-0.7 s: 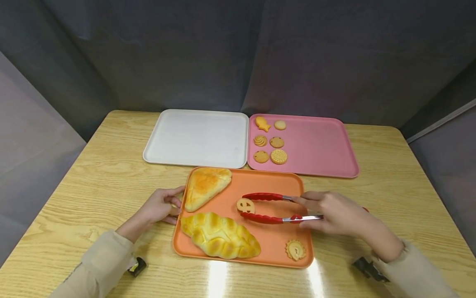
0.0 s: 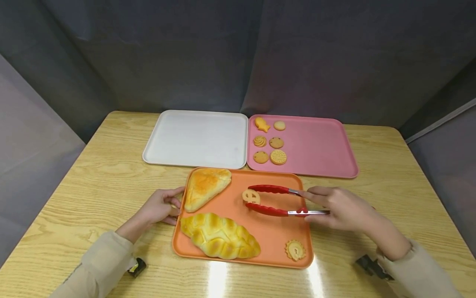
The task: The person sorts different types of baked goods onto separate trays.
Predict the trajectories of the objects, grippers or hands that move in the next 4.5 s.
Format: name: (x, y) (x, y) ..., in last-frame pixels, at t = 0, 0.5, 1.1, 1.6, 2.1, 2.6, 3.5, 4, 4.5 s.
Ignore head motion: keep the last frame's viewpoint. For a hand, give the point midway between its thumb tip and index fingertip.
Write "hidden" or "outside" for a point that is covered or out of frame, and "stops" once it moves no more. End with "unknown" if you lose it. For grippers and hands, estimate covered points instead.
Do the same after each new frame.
red and steel tongs: (300, 202) (310, 194) (326, 181) (336, 173) (342, 164) (345, 155) (336, 141) (331, 138) (329, 136)
pretzel-shaped cookie: (251, 197) (261, 186) (276, 169) (286, 160) (295, 150) (300, 140) (299, 129) (298, 125) (298, 123)
right hand: (307, 206) (316, 198) (333, 188) (343, 181) (351, 172) (352, 161) (343, 146) (338, 142) (335, 139)

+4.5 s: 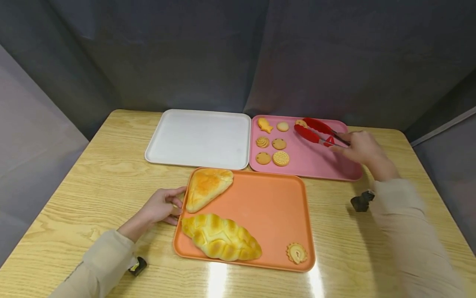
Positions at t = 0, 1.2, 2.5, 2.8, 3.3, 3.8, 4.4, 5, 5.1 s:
red and steel tongs: (332, 138) (331, 139) (341, 164) (344, 172) (350, 190) (353, 211) (363, 239) (365, 246) (363, 246)
right hand: (339, 141) (337, 144) (351, 170) (353, 180) (357, 196) (361, 215) (364, 241) (360, 248) (360, 248)

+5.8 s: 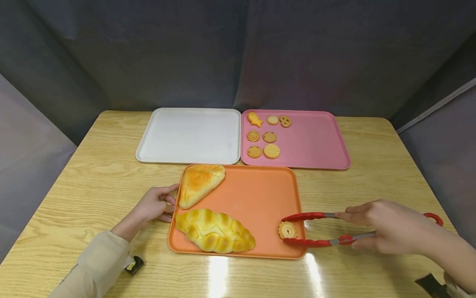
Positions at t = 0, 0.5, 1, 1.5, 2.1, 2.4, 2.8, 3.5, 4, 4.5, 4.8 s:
red and steel tongs: (350, 228) (344, 220) (343, 209) (342, 201) (341, 186) (340, 179) (339, 166) (332, 152) (325, 146) stops
scalloped round cookie: (288, 231) (285, 215) (286, 203) (288, 192) (289, 176) (288, 169) (291, 156) (291, 141) (287, 136) (285, 139) (284, 140)
right hand: (346, 230) (347, 224) (348, 215) (350, 206) (348, 191) (348, 184) (346, 172) (339, 156) (332, 148) stops

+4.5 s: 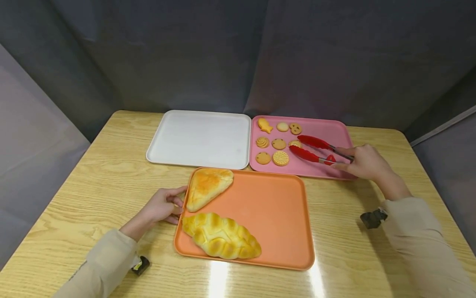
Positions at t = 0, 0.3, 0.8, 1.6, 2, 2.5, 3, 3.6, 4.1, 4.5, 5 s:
red and steel tongs: (332, 155) (335, 155) (343, 166) (339, 195) (326, 211) (306, 225) (288, 237) (279, 235) (276, 231) (274, 233) (283, 227)
long ridged croissant: (222, 236) (222, 236) (222, 236) (222, 236) (222, 236) (222, 236) (222, 236) (222, 233) (223, 228) (224, 227) (230, 219)
right hand: (340, 157) (343, 158) (351, 171) (346, 200) (334, 215) (312, 226) (291, 236) (284, 234) (281, 232) (279, 233) (290, 228)

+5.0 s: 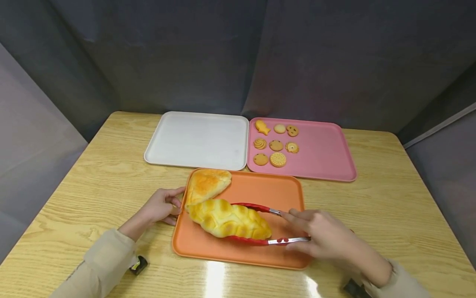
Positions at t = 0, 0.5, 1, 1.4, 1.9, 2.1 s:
red and steel tongs: (281, 227) (283, 212) (278, 186) (269, 168) (256, 148) (251, 142)
long ridged croissant: (228, 219) (231, 201) (227, 176) (222, 158) (213, 140) (210, 133)
right hand: (288, 228) (290, 212) (286, 188) (275, 171) (263, 153) (259, 147)

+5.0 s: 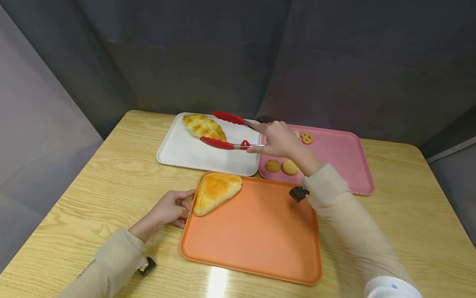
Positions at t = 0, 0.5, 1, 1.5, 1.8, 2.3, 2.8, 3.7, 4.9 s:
red and steel tongs: (247, 136) (259, 142) (270, 159) (273, 178) (270, 183) (267, 189) (267, 191) (261, 191) (271, 169)
triangular pastry: (215, 191) (215, 191) (215, 191) (215, 191) (215, 191) (215, 191) (215, 192) (215, 192) (228, 160)
right hand: (255, 139) (268, 146) (278, 162) (280, 180) (277, 185) (277, 191) (274, 192) (268, 193) (279, 172)

